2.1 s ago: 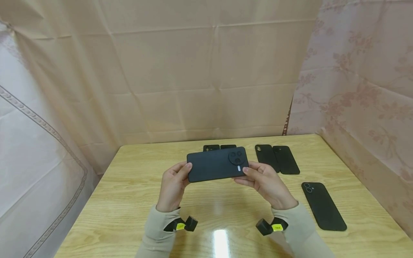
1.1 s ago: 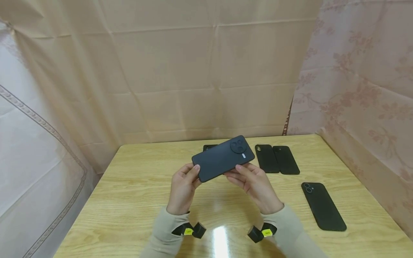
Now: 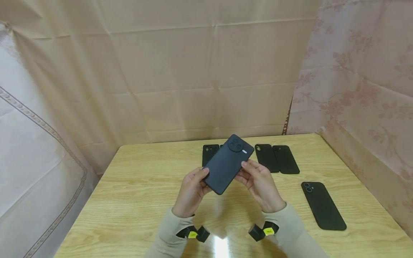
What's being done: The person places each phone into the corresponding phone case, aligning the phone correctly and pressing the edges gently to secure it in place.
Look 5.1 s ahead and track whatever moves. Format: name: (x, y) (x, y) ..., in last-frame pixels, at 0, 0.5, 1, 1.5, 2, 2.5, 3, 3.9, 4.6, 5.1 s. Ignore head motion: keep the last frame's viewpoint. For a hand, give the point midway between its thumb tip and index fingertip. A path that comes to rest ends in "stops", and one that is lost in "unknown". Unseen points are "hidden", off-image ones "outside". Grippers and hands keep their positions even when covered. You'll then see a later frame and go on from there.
phone in a dark case: (228, 164) (223, 172) (220, 176) (206, 173) (183, 169) (170, 167) stops
left hand: (211, 169) (211, 170) (210, 176) (197, 174) (175, 171) (162, 169) stops
right hand: (239, 161) (236, 166) (231, 168) (217, 166) (197, 169) (183, 172) (179, 171) stops

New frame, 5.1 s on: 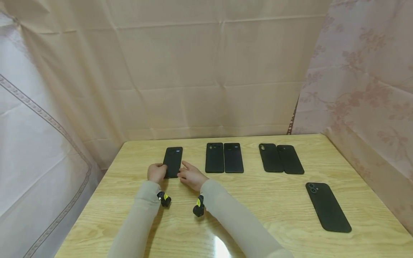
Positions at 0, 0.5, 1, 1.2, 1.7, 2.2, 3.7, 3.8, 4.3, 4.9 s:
black phone case: (215, 158) (215, 158) (215, 158) (215, 158) (215, 158) (215, 158) (216, 157) (216, 157) (215, 160) (213, 167)
blue phone with round camera: (234, 158) (234, 158) (234, 158) (234, 158) (234, 158) (234, 158) (234, 158) (234, 158) (233, 160) (233, 166)
left hand: (165, 166) (174, 172) (173, 171) (173, 171) (171, 167) (181, 157) (211, 159) (211, 159) (207, 160) (206, 167)
right hand: (181, 167) (182, 168) (181, 168) (180, 167) (182, 166) (208, 157) (241, 152) (241, 153) (243, 154) (243, 159)

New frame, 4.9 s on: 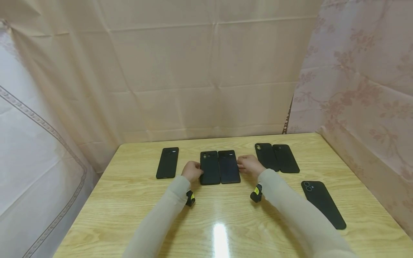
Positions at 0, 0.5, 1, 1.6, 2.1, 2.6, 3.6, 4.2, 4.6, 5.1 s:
black phone case: (210, 168) (210, 173) (212, 178) (213, 183) (214, 188) (215, 192) stops
blue phone with round camera: (229, 166) (230, 172) (232, 177) (234, 181) (236, 186) (237, 192) stops
left hand: (202, 168) (202, 175) (203, 181) (204, 186) (205, 191) (205, 195) (207, 193) (209, 196) (207, 192) (207, 192)
right hand: (239, 159) (238, 167) (238, 174) (241, 180) (244, 186) (245, 192) (247, 188) stops

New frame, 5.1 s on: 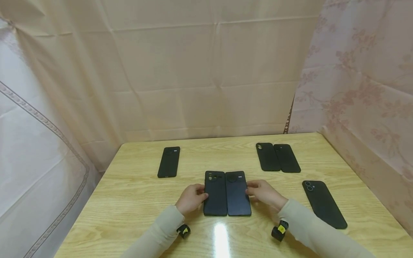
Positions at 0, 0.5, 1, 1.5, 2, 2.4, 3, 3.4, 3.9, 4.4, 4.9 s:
black phone case: (216, 193) (216, 193) (216, 193) (216, 191) (215, 188) (214, 182) (209, 171) (208, 163) (216, 162) (222, 160) (225, 162)
blue phone with round camera: (238, 193) (238, 193) (238, 192) (238, 191) (238, 189) (238, 181) (240, 170) (238, 166) (238, 164) (239, 165) (240, 168)
left hand: (208, 191) (207, 191) (208, 189) (210, 186) (208, 183) (206, 177) (199, 167) (198, 160) (205, 159) (211, 157) (214, 158)
right hand: (246, 187) (248, 186) (244, 185) (243, 185) (243, 183) (244, 175) (246, 162) (243, 158) (239, 154) (236, 154) (234, 155)

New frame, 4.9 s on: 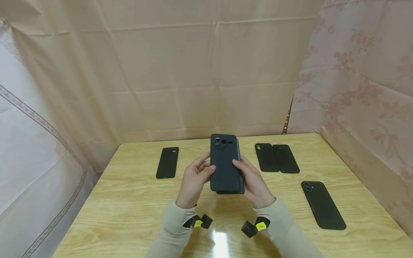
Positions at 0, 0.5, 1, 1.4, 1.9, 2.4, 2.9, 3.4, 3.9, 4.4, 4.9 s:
black phone case: (225, 163) (226, 164) (227, 165) (226, 166) (224, 168) (221, 171) (222, 171) (224, 168) (234, 161) (238, 158) (238, 159)
blue phone with round camera: (239, 169) (228, 167) (227, 166) (226, 166) (224, 168) (221, 171) (222, 171) (224, 168) (234, 161) (238, 158) (238, 159)
left hand: (213, 159) (215, 161) (216, 162) (215, 160) (210, 151) (208, 146) (209, 146) (210, 148) (219, 166) (228, 178) (229, 180)
right hand: (233, 155) (233, 156) (233, 156) (232, 157) (229, 158) (226, 161) (227, 160) (229, 159) (240, 152) (245, 150) (245, 150)

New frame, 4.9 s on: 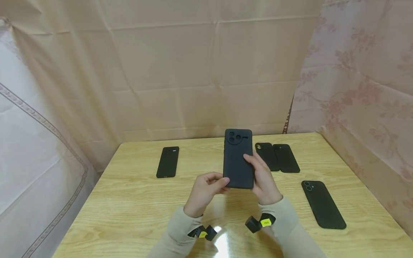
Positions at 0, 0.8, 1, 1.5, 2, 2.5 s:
black phone case: (239, 158) (239, 157) (239, 158) (236, 157) (230, 155) (229, 165)
blue phone with round camera: (239, 158) (239, 157) (239, 158) (236, 157) (230, 155) (229, 165)
left hand: (230, 179) (233, 177) (236, 176) (229, 173) (219, 168) (212, 170)

